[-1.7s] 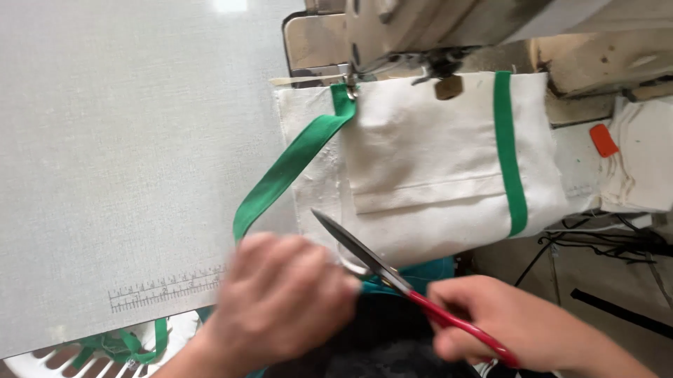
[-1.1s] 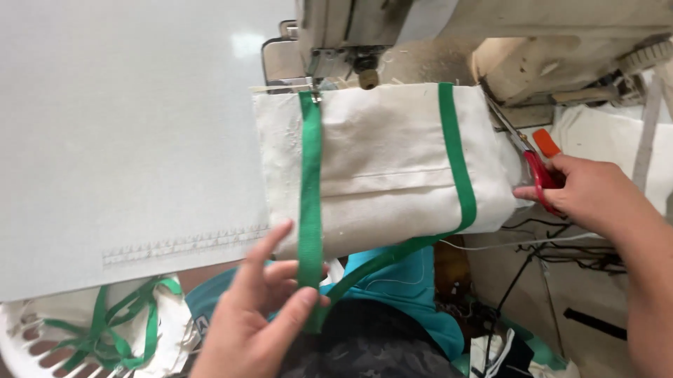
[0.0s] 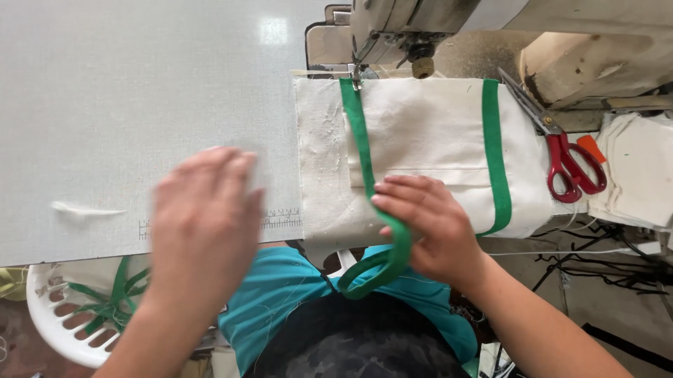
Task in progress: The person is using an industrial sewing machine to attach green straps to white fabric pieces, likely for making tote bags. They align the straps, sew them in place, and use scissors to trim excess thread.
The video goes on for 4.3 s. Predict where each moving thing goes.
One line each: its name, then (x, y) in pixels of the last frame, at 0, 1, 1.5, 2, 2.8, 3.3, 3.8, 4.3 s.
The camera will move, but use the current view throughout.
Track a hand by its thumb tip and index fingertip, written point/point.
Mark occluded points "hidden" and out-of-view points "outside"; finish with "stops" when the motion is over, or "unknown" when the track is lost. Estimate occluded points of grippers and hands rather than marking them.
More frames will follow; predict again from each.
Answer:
white fabric bag panel with green strap: (415, 163) (414, 163) (414, 161) (412, 155) (409, 141) (417, 139) (418, 139) (423, 143)
left hand: (259, 192)/(247, 157) (354, 184)/(345, 133) (360, 179)/(341, 139) (357, 182)/(346, 121) (357, 123)/(345, 57) (321, 135)/(271, 80) (343, 277)/(325, 288) (333, 144)/(327, 136)
right hand: (383, 228)/(375, 202) (380, 221)/(364, 191) (383, 227)/(361, 175) (388, 228)/(362, 180) (386, 175)/(360, 126) (382, 169)/(357, 118) (408, 220)/(399, 188) (368, 221)/(358, 203)

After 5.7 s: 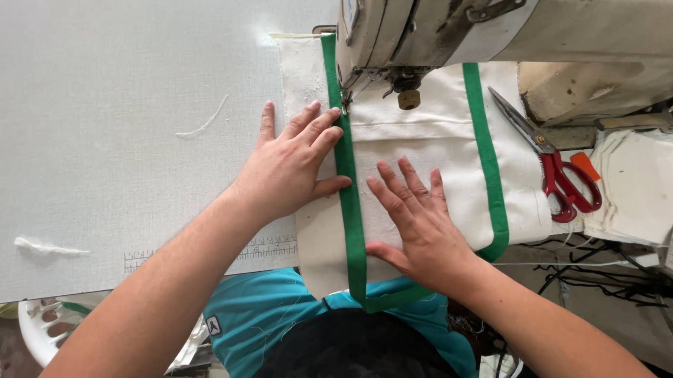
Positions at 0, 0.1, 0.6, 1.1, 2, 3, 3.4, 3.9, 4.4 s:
white fabric bag panel with green strap: (412, 163) (410, 162) (410, 157) (404, 137) (410, 121) (411, 97) (416, 94) (405, 101) (404, 94)
left hand: (348, 184)/(338, 133) (348, 186)/(338, 132) (352, 178)/(336, 125) (349, 135)/(336, 75) (360, 207)/(350, 144) (354, 247)/(350, 178) (341, 221)/(335, 187) (339, 202)/(337, 161) (348, 189)/(338, 146)
right hand: (362, 245)/(369, 176) (362, 248)/(366, 178) (365, 249)/(359, 180) (360, 205)/(353, 138) (367, 238)/(356, 204) (461, 237)/(450, 199) outside (376, 234)/(356, 201) (376, 235)/(356, 206)

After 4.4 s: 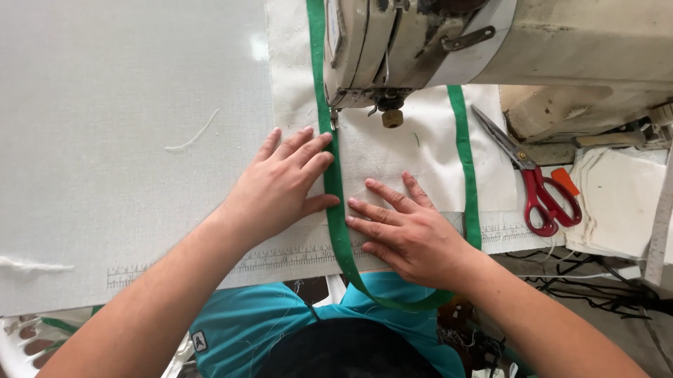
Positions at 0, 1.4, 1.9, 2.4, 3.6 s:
white fabric bag panel with green strap: (391, 110) (376, 59) (371, 61) (374, 66) (234, 82)
left hand: (337, 202)/(328, 159) (333, 150)/(326, 92) (331, 149)/(324, 91) (312, 90)/(325, 55) (303, 163)/(325, 138)

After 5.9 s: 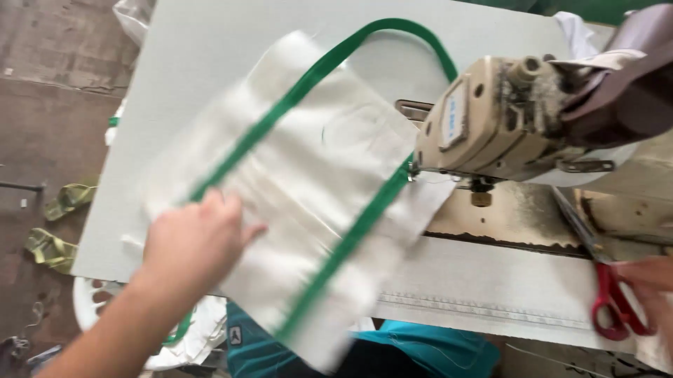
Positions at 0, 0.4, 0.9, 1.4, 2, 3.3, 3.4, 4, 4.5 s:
white fabric bag panel with green strap: (300, 194) (321, 243) (323, 253) (327, 244) (333, 197) (336, 154) (336, 154) (339, 145) (337, 114)
left hand: (267, 225)/(228, 217) (290, 241)/(263, 178) (408, 302)/(402, 225) (404, 313)/(410, 240) (408, 261)/(414, 192) outside/(409, 303) outside/(383, 332) (403, 270)/(405, 202) (409, 225)/(412, 159)
right hand: (638, 277)/(621, 274) (404, 310)/(402, 249) (404, 307)/(409, 244) (405, 305)/(413, 242) (408, 256)/(417, 202) (442, 357)/(432, 311) (444, 330)/(436, 293) (420, 306)/(413, 268) (423, 260)/(415, 225)

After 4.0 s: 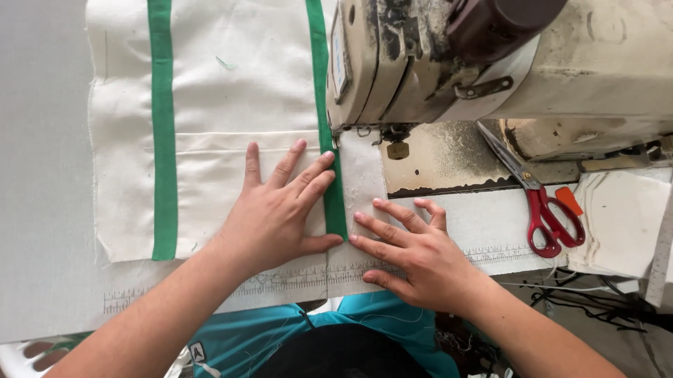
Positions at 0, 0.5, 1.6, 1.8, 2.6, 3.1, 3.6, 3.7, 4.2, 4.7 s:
red-handled scissors: (534, 190) (534, 190) (534, 190) (534, 190) (534, 190) (534, 190) (528, 190) (534, 194) (524, 194) (327, 297)
white fabric bag panel with green strap: (240, 121) (231, 84) (221, 36) (221, 37) (125, 24) (134, 306) (112, 286) (115, 285) (139, 297) (150, 297)
left hand: (342, 243)/(332, 170) (340, 194)/(330, 122) (334, 129)/(332, 62) (318, 102)/(317, 49) (248, 69)/(212, 11) (203, 215)/(162, 161) (262, 244)/(250, 186) (248, 237)/(224, 180) (270, 259)/(228, 198) (279, 267)/(220, 202)
right hand: (364, 276)/(350, 239) (360, 228)/(345, 193) outside/(669, 153) unknown

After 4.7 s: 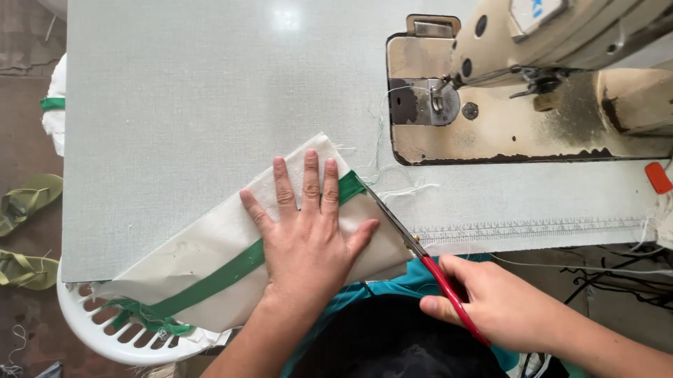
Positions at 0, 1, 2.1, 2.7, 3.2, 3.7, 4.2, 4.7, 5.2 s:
red-handled scissors: (425, 258) (596, 157) (457, 279) (477, 287) (483, 309) (473, 303) (566, 244) (586, 142) (586, 142)
white fabric bag panel with green strap: (263, 247) (178, 167) (269, 193) (284, 194) (289, 195) (284, 194) (282, 185) (275, 200) (282, 170)
left hand: (380, 226)/(332, 157) (287, 120)/(279, 47) (405, 226)/(403, 235) (412, 236)/(407, 230) (413, 233)/(410, 236) (414, 232)/(410, 234) (350, 277)/(315, 259) (238, 137)/(208, 104) (330, 93)/(312, 19)
right hand: (417, 302)/(446, 302) (564, 183)/(591, 196) (470, 316)/(474, 321) (495, 322)/(496, 327) (506, 349)/(504, 347) (486, 347)/(499, 341) (561, 284)/(586, 281) (509, 161)/(504, 137) (377, 231)/(387, 177)

